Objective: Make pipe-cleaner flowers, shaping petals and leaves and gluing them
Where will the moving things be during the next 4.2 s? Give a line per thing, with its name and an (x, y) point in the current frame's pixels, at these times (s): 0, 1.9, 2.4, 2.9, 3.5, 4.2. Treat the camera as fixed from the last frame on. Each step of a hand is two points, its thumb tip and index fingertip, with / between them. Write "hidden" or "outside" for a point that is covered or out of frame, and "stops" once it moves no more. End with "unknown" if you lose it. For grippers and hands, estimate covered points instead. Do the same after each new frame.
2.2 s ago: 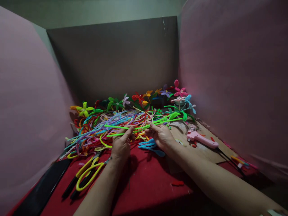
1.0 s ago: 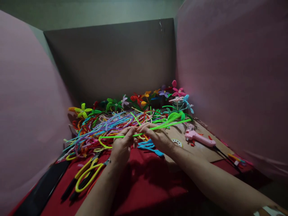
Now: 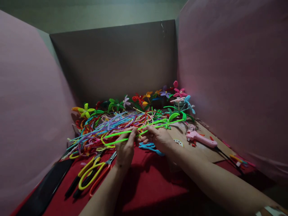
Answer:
bright green pipe cleaners: (142, 132) (142, 138) (148, 142) (147, 142) (137, 134) (139, 140)
left hand: (136, 130)/(138, 130) (142, 141)/(146, 134) (146, 147)/(154, 143) (145, 142)/(150, 141) (137, 133)/(137, 137) (137, 133)/(137, 136)
right hand: (147, 126)/(144, 129) (138, 128)/(137, 134) unknown

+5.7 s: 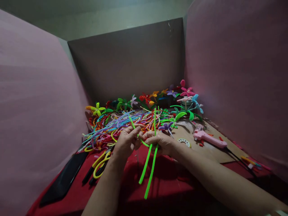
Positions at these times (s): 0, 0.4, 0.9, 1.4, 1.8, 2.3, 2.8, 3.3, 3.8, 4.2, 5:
bright green pipe cleaners: (151, 147) (152, 155) (152, 155) (138, 144) (138, 146) (136, 145) (133, 148) (138, 155) (140, 144) (144, 130) (145, 138)
left hand: (140, 127)/(143, 127) (144, 128)/(148, 128) (141, 126)/(145, 130) (119, 121)/(126, 125) (118, 121)/(122, 124) (114, 122)/(118, 127) (113, 124)/(112, 131) (115, 120)/(116, 129) (117, 109)/(122, 119) (145, 124)/(145, 126) (148, 130)/(145, 134)
right hand: (146, 144)/(146, 140) (148, 155)/(146, 148) (147, 155)/(146, 145) (140, 146)/(138, 151) (140, 146)/(137, 158) (140, 146)/(136, 157) (138, 154)/(136, 162) (153, 175)/(151, 185) (136, 149)/(136, 154) (142, 132)/(142, 135) (145, 141)/(142, 141)

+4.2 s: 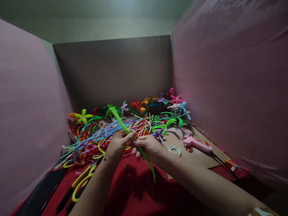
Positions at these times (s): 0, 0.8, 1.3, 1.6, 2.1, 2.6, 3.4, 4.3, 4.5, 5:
bright green pipe cleaners: (134, 139) (136, 148) (140, 144) (141, 142) (140, 143) (138, 145) (140, 135) (136, 141) (135, 139) (132, 137)
left hand: (136, 133)/(135, 135) (138, 139)/(135, 144) (138, 143)/(137, 146) (138, 140)/(139, 144) (136, 141)/(139, 140) (137, 146)/(136, 151) unknown
right hand: (132, 141)/(132, 145) (135, 151)/(132, 151) (140, 146)/(139, 147) (142, 144)/(141, 144) (141, 145)/(139, 145) (140, 150)/(140, 152) (141, 137)/(142, 145) (139, 147)/(140, 155) (138, 144)/(138, 152) (135, 141)/(136, 148)

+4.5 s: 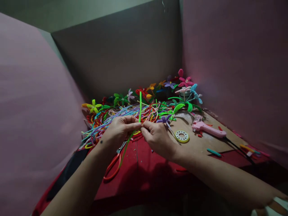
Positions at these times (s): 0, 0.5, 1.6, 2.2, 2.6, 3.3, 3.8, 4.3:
bright green pipe cleaners: (140, 124) (138, 123) (137, 125) (135, 131) (138, 136) (142, 135) (147, 137) (149, 140)
left hand: (143, 125)/(139, 127) (137, 123)/(138, 126) (136, 124)/(135, 129) (130, 126)/(128, 131) (136, 132)/(132, 137) (137, 129)/(136, 133) (139, 125)/(138, 127) (138, 124)/(138, 127)
right hand: (143, 129)/(144, 136) (141, 127)/(141, 133) (139, 128)/(140, 135) (148, 143)/(151, 147) (139, 127)/(136, 127) (139, 134)/(142, 139) (137, 130)/(139, 135) (140, 135)/(141, 139)

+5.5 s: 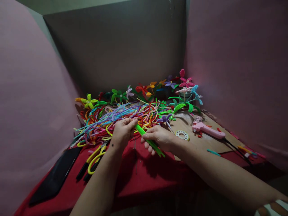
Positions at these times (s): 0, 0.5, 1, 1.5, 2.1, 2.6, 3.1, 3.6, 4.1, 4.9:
bright green pipe cleaners: (148, 139) (145, 137) (144, 136) (142, 136) (143, 132) (143, 129) stops
left hand: (138, 121)/(136, 126) (138, 120)/(134, 127) (134, 119)/(134, 120) (131, 118)/(130, 123) (139, 121)/(133, 125) (143, 123)/(137, 129) (141, 121)/(135, 128) (130, 118)/(127, 121) (130, 121)/(128, 124) (143, 122)/(138, 130)

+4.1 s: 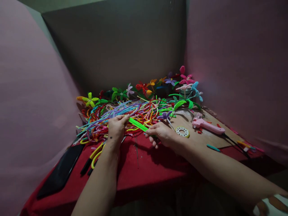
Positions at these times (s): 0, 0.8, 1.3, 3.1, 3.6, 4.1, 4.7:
left hand: (131, 118)/(128, 121) (144, 119)/(139, 127) (143, 120)/(138, 125) (127, 117)/(126, 120) (128, 118)/(126, 120) (129, 115)/(128, 118) (142, 119)/(137, 126)

